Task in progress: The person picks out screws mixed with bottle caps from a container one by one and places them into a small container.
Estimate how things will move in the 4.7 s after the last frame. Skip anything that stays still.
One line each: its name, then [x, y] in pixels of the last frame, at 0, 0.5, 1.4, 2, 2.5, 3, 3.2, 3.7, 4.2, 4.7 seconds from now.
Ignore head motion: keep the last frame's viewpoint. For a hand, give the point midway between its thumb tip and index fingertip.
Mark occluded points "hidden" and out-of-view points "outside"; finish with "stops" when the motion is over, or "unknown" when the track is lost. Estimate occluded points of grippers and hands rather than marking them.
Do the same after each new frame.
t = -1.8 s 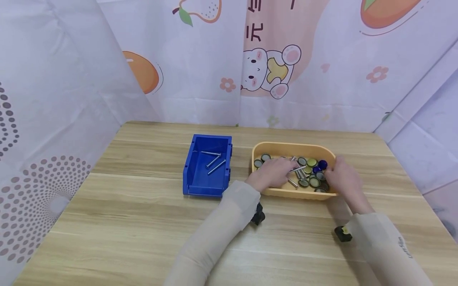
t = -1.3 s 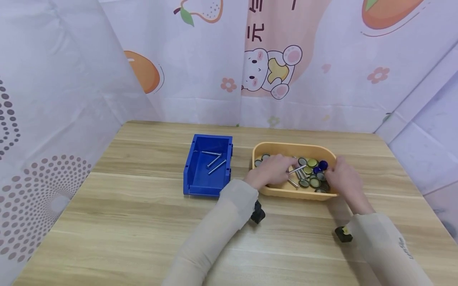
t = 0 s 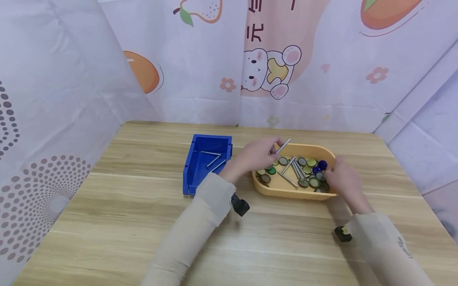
long silver screw: [283, 147] [259, 135] [220, 141] hidden hidden hidden hidden [211, 159] stops
left hand: [287, 152] [263, 140] [220, 148] [218, 153] [226, 144] [245, 138] [253, 144] [281, 159] [299, 183] [297, 186]

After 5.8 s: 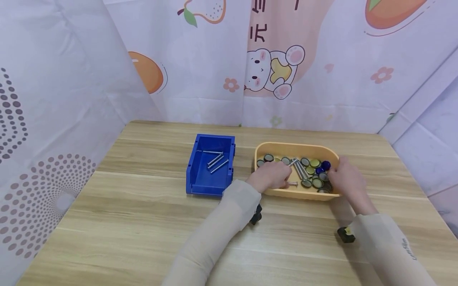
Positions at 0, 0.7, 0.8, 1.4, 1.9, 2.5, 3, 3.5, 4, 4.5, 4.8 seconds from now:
long silver screw: [289, 184] [291, 163] [291, 162] [291, 162] [291, 165] [290, 162] [288, 157] [280, 148] [257, 137] [235, 137] [225, 140]
left hand: [292, 185] [291, 170] [289, 169] [294, 165] [292, 167] [296, 164] [293, 160] [286, 151] [262, 138] [239, 139] [228, 141]

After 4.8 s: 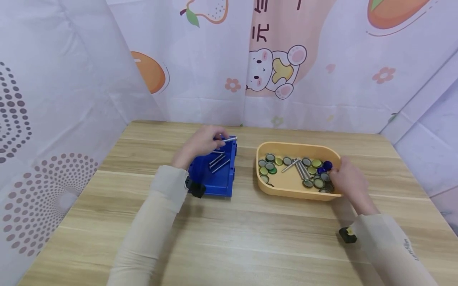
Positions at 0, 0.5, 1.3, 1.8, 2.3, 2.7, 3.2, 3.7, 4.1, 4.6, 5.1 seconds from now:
long silver screw: [228, 140] [216, 166] stops
left hand: [230, 141] [224, 149] [248, 144] [273, 142] [293, 152] [294, 161] [298, 171] [299, 166] [293, 171] [294, 167] [295, 165]

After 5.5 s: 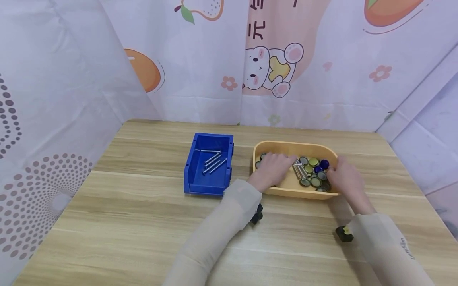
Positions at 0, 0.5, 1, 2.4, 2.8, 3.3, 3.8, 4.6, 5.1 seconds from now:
long silver screw: [295, 164] [294, 166] [293, 165] [276, 144] [257, 132] [228, 131] [217, 145] [208, 170] [208, 170]
left hand: [294, 163] [293, 166] [295, 169] [281, 148] [262, 136] [232, 134] [216, 147] [220, 154] [238, 146]

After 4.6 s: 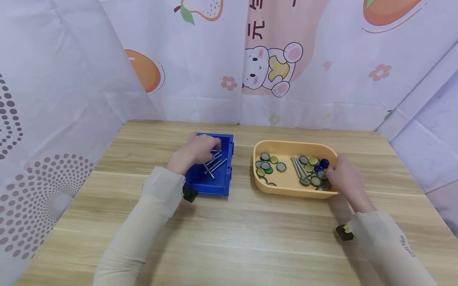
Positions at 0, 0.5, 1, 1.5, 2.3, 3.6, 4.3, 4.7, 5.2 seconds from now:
long silver screw: [296, 168] [296, 168] [296, 168] [296, 168] [296, 168] hidden [287, 182] [291, 170] [293, 166]
left hand: [220, 154] [238, 145] [269, 150] [295, 162] [304, 178] [296, 178] [289, 182] [294, 171] [296, 166]

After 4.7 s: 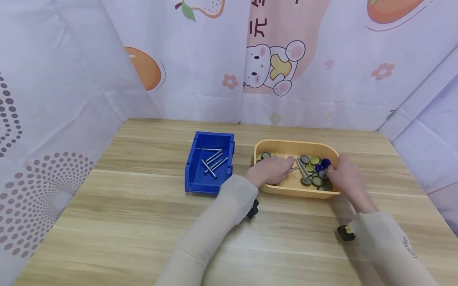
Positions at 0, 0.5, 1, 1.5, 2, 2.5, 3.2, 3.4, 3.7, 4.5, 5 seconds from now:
long silver screw: [292, 170] [294, 166] [293, 168] [292, 162] [287, 151] [273, 138] [233, 130] [226, 131] [221, 141] [225, 163] [225, 163]
left hand: [296, 171] [297, 166] [297, 171] [298, 165] [293, 156] [279, 143] [239, 135] [230, 136] [223, 147] [225, 144] [241, 132]

